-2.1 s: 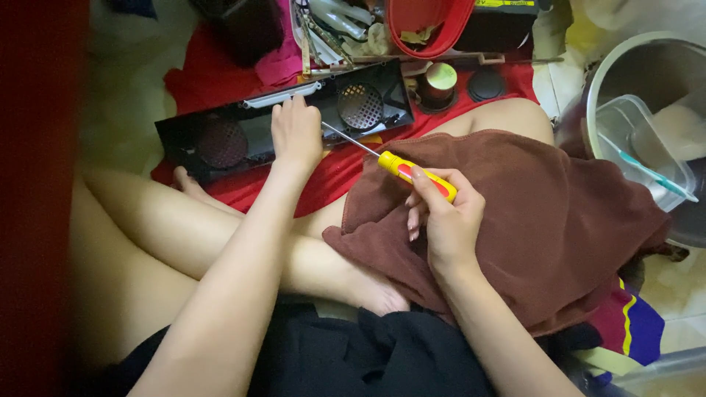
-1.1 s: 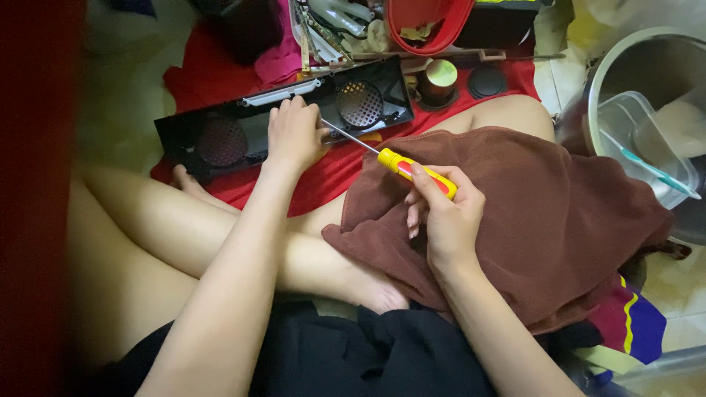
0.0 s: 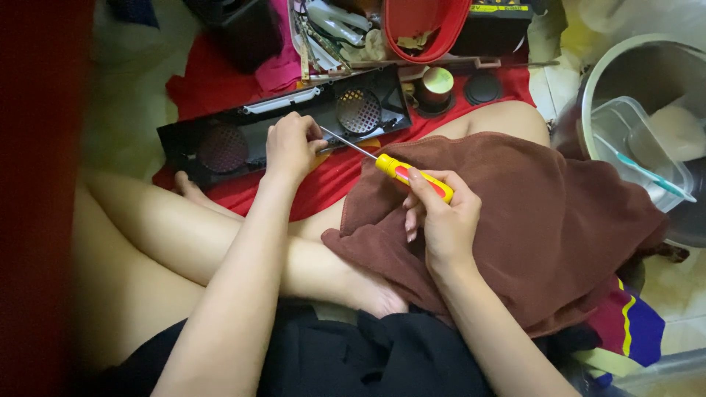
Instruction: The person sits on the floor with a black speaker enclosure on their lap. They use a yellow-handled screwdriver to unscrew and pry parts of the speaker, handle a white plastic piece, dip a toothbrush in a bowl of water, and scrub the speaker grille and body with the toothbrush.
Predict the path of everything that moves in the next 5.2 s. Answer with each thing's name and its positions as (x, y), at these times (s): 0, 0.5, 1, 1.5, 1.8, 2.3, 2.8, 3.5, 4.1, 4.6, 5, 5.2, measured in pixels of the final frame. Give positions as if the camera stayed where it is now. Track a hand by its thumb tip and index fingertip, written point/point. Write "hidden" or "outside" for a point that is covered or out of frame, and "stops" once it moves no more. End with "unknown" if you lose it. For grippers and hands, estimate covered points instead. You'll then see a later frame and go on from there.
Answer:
yellow-handled screwdriver: (392, 167) (393, 171) (463, 163) (452, 164) (354, 149) (281, 136) (286, 140) (283, 135) (277, 136) (270, 133) (267, 128) (261, 130)
black speaker enclosure: (282, 126) (282, 126) (282, 126) (282, 126) (285, 138) (277, 140) (277, 142) (278, 142) (276, 146) stops
left hand: (324, 147)/(318, 143) (323, 139)/(318, 142) (360, 98)/(353, 111) (348, 96)/(338, 73) (246, 144)/(216, 116) (254, 148)/(246, 113) (253, 150)/(245, 114) (254, 154)/(247, 116) stops
right hand: (415, 169)/(415, 175) (417, 172)/(416, 179) (491, 172)/(482, 183) (475, 170)/(475, 174) (366, 157)/(374, 147) (286, 146)/(298, 129) (290, 150)/(302, 132) (289, 144)/(300, 126) (280, 140)/(293, 125) (270, 140)/(285, 122) (265, 133)/(280, 116) (261, 135)/(275, 121)

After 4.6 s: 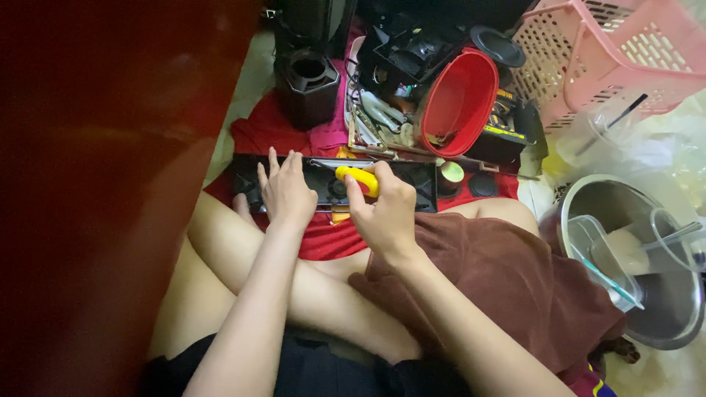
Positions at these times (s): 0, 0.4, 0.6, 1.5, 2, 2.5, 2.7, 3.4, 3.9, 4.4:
yellow-handled screwdriver: (347, 174) (345, 170) (340, 170) (330, 141) (312, 121) (309, 110) (317, 121) (303, 126) (302, 129) (304, 115)
left hand: (300, 190)/(298, 156) (302, 189)/(298, 156) (301, 189)/(296, 155) (300, 174)/(295, 152) (301, 176)/(295, 156) (304, 175)/(295, 156) (305, 180)/(294, 160) (308, 185)/(294, 162) (319, 152)/(306, 131) (315, 142)/(308, 133)
right hand: (348, 180)/(360, 168) (345, 173)/(357, 163) (342, 174)/(353, 166) (330, 146)/(340, 131) (308, 125)/(321, 120) (304, 128)/(307, 114) (319, 131)/(312, 117) (285, 119)/(296, 110) (312, 132)/(303, 120) (306, 155)/(309, 109)

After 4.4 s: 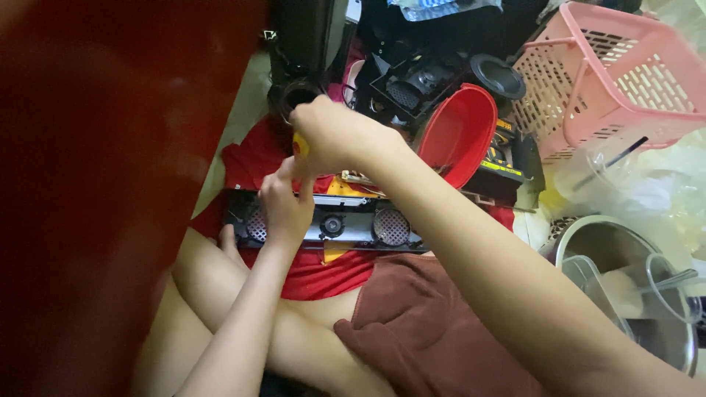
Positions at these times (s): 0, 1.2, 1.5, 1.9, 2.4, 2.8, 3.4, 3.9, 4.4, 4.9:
yellow-handled screwdriver: (301, 152) (305, 173) (305, 148) (308, 174) (308, 169) (309, 166) (309, 161) (311, 158) (308, 180) (311, 161)
left hand: (312, 176)/(306, 166) (313, 183)/(307, 159) (308, 181)/(304, 176) (312, 192)/(304, 169) (310, 184)/(309, 168) (312, 181)/(308, 174) (313, 174)/(308, 164) (312, 177)/(309, 170) (319, 186)/(310, 173) (307, 175)/(304, 166)
right hand: (303, 195)/(307, 145) (297, 158)/(307, 148) (290, 160)/(316, 167) (302, 180)/(311, 162) (299, 172)/(304, 167) (306, 166)/(320, 163) (308, 165)/(322, 154) (300, 167)/(320, 159) (306, 163)/(333, 162) (294, 165)/(321, 163)

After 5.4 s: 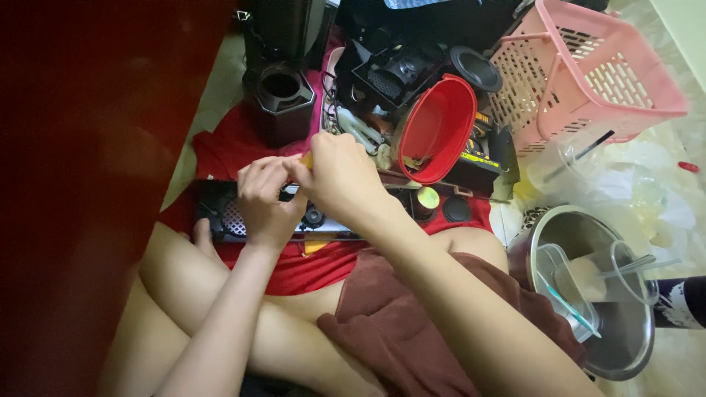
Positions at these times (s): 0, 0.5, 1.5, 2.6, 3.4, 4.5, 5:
yellow-handled screwdriver: (306, 161) (311, 156) (345, 224) (367, 253) stops
black speaker enclosure: (310, 216) (310, 216) (333, 217) (331, 207) stops
left hand: (300, 167)/(302, 169) (300, 169)/(294, 170) (288, 237)/(286, 225) (299, 183)/(296, 179) (301, 188)/(303, 173) (299, 191)/(313, 173) (301, 195)/(312, 174)
right hand: (299, 162)/(318, 164) (287, 152)/(316, 156) (344, 240)/(358, 232) (386, 257)/(376, 249) stops

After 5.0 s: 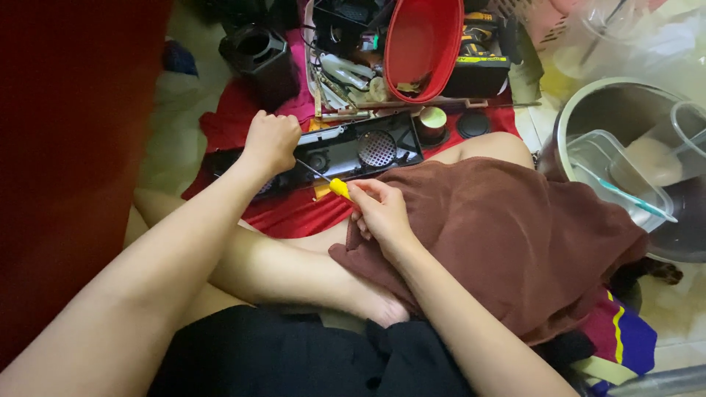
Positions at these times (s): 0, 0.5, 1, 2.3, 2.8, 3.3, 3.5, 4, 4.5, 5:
left hand: (283, 153)/(289, 131) (282, 151)/(285, 130) (279, 150)/(286, 131) (270, 149)/(266, 128) (277, 143)/(273, 140) (276, 144)/(278, 141) (276, 146)/(281, 140) (283, 145)/(291, 137) (284, 135)/(284, 135) (282, 145)/(285, 145)

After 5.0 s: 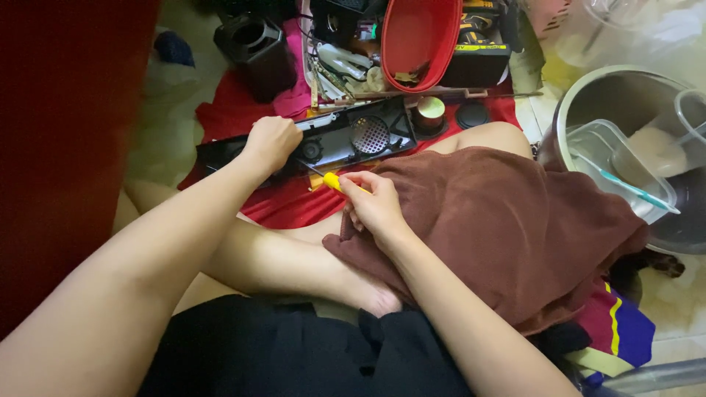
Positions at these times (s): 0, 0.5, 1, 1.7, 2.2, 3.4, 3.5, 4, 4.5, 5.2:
yellow-handled screwdriver: (332, 181) (331, 182) (331, 184) (289, 188) (282, 215) stops
white plastic strip: (312, 122) (312, 122) (312, 122) (312, 122) (312, 122) (274, 133) (276, 136) (341, 173) (346, 183) (367, 157)
black speaker enclosure: (308, 146) (306, 147) (308, 149) (280, 155) (280, 155) (291, 151) (292, 152) (295, 144) stops
left hand: (277, 139)/(281, 139) (277, 140)/(282, 138) (272, 138)/(274, 137) (215, 135)/(218, 135) (249, 132)/(243, 137) (293, 189)/(253, 134) (294, 191)/(254, 133) (292, 164)/(286, 159) (321, 162)/(333, 187) (315, 152)/(326, 160)
right hand: (344, 177)/(343, 179) (341, 180)/(340, 181) (340, 186)/(340, 182) (320, 204)/(314, 182) (296, 158)/(292, 153) (260, 120)/(271, 131) (261, 123)/(272, 133) (328, 173)/(328, 183) (320, 188)/(320, 192) (347, 155)/(346, 151)

